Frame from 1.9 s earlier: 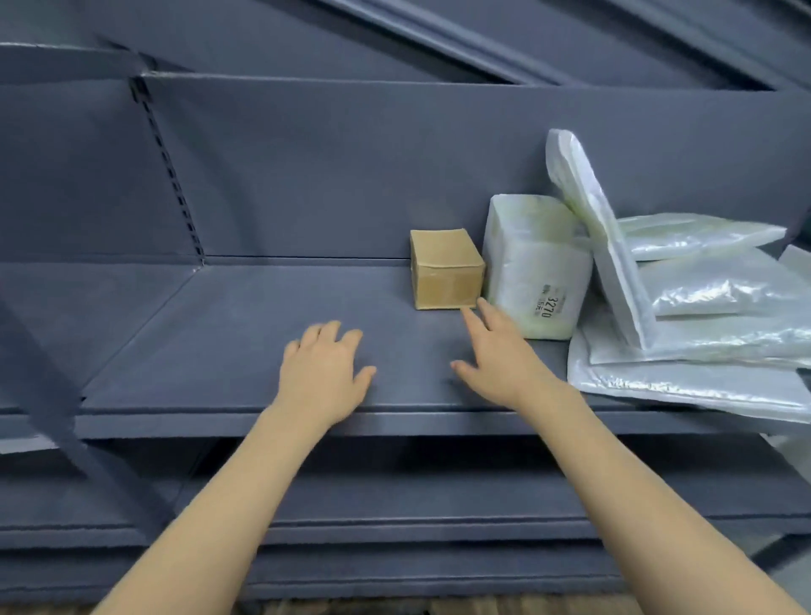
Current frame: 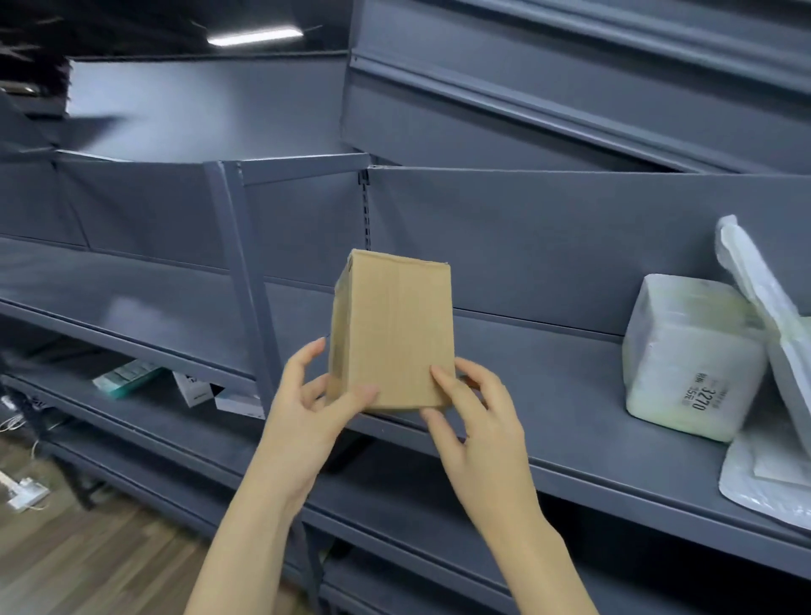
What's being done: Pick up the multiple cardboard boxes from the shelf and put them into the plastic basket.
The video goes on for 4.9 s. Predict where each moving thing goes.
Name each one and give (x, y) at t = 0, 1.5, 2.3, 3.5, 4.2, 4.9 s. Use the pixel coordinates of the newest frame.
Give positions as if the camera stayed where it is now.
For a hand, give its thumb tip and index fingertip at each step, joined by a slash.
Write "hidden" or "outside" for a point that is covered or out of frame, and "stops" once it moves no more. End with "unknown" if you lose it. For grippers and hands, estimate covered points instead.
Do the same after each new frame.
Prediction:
small brown cardboard box: (393, 332) (419, 365) (419, 321) (366, 307) (358, 460) outside
left hand: (389, 383)/(338, 336) (386, 480)/(349, 311) (388, 396)/(381, 345) (326, 410)/(328, 352) (316, 546)/(327, 488) outside
right hand: (424, 409)/(435, 362) (490, 416)/(496, 333) (422, 442)/(455, 322) (397, 415)/(440, 313) (360, 560)/(408, 457) outside

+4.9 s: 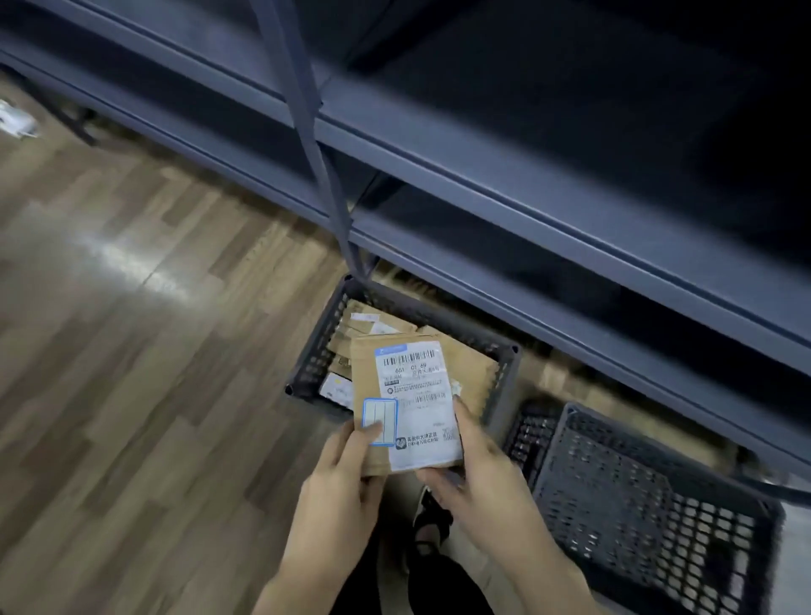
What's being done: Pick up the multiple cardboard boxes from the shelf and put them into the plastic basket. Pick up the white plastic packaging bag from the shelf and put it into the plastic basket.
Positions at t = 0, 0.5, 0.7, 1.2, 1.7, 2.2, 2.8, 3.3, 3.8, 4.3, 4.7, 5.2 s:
small brown cardboard box: (405, 403) (358, 384) (348, 382) (344, 381) (345, 382) (346, 387) stops
left hand: (378, 483)/(388, 426) (364, 421)/(340, 389) (351, 405)/(331, 387) (364, 401)/(338, 394) (348, 399)/(331, 381) (342, 409)/(332, 387) (343, 400)/(326, 379) (337, 386)/(325, 362) (288, 305)/(273, 286) (290, 275)/(263, 203) (373, 224)/(354, 58) unknown
right hand: (417, 466)/(449, 382) (376, 402)/(371, 350) (366, 395)/(358, 354) (367, 385)/(355, 362) (355, 392)/(350, 379) (369, 402)/(358, 390) (360, 403)/(354, 381) (359, 388)/(352, 365) (366, 300)/(371, 247) (454, 297)/(522, 156) unknown

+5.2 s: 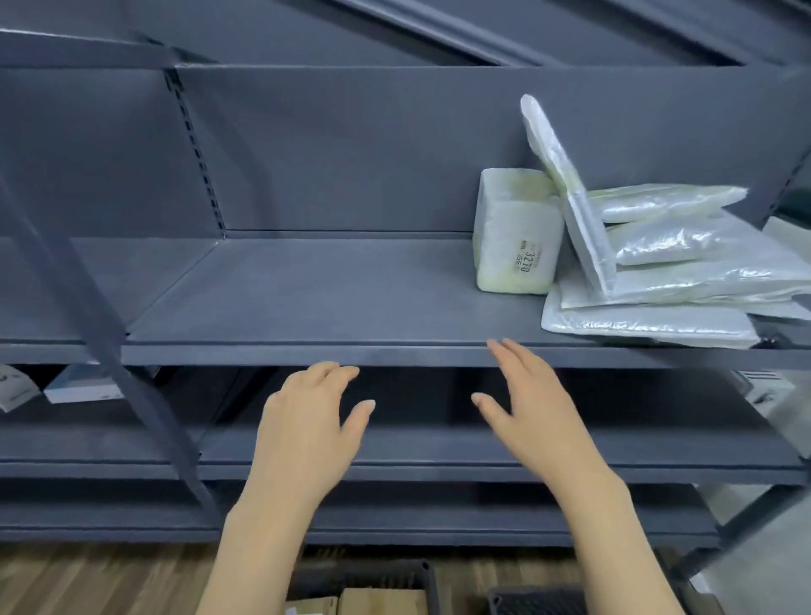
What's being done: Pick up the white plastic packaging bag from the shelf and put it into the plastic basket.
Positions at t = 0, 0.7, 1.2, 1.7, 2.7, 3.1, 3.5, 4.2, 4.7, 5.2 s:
white plastic mailer bag: (570, 197) (572, 165) (557, 161) (473, 320) outside outside outside outside outside outside
left hand: (369, 397)/(355, 364) (516, 211)/(559, 167) (490, 178)/(515, 177) (425, 438)/(420, 366) outside outside outside outside outside (745, 603)/outside
right hand: (475, 388)/(489, 330) (557, 245)/(593, 198) (586, 257)/(586, 204) (560, 394)/(529, 320) (790, 558)/(771, 519) outside/(807, 569) outside outside outside outside

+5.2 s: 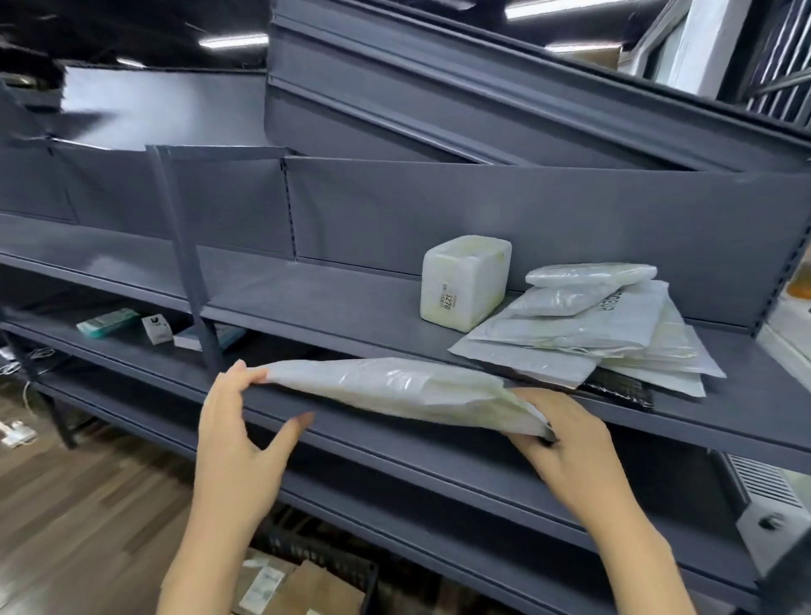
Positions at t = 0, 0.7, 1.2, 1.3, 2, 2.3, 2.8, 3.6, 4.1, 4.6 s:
white plastic mailer bag: (405, 391) (373, 469) (364, 517) (347, 524) (319, 479) (327, 429) (332, 396) (388, 344) (385, 393) outside
left hand: (308, 415)/(277, 368) (320, 463)/(316, 473) (360, 454)/(354, 463) (308, 422)/(320, 448) (260, 480)/(247, 460) (253, 438)/(236, 414) (239, 422)/(219, 395) (313, 414)/(272, 338) (315, 452)/(287, 383) outside/(286, 584)
right hand: (501, 426)/(495, 399) (441, 440)/(446, 343) (443, 443)/(423, 448) (442, 443)/(423, 445) (424, 467)/(394, 449) (396, 540)/(396, 430) (422, 443)/(456, 355) (469, 394)/(507, 318) (460, 442)/(495, 373) outside/(434, 593)

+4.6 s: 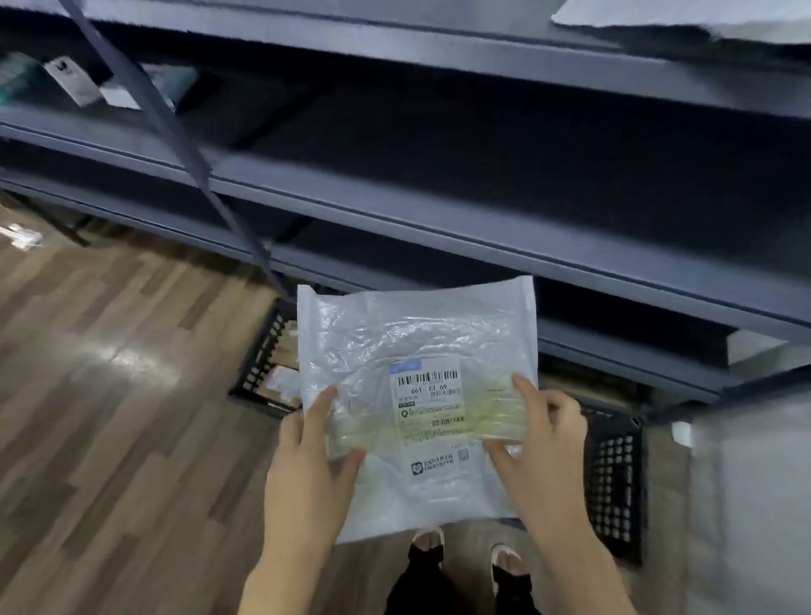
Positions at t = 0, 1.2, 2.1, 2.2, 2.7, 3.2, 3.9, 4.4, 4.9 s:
white plastic mailer bag: (418, 408) (498, 456) (478, 448) (477, 448) (475, 450) (475, 448) (479, 446) (480, 447) (488, 441)
left hand: (360, 449)/(332, 382) (469, 454)/(475, 424) (468, 438)/(481, 413) (465, 439)/(480, 413) (468, 444)/(488, 420) (465, 446)/(476, 408) (464, 439)/(484, 419) (462, 467)/(489, 431) (469, 478)/(488, 445)
right hand: (490, 443)/(513, 377) (526, 476)/(542, 449) (500, 462)/(497, 422) (500, 463)/(495, 422) (502, 487)/(493, 442) (503, 471)/(500, 427) (499, 466)/(493, 436) (502, 482)/(496, 441) (528, 485)/(529, 468)

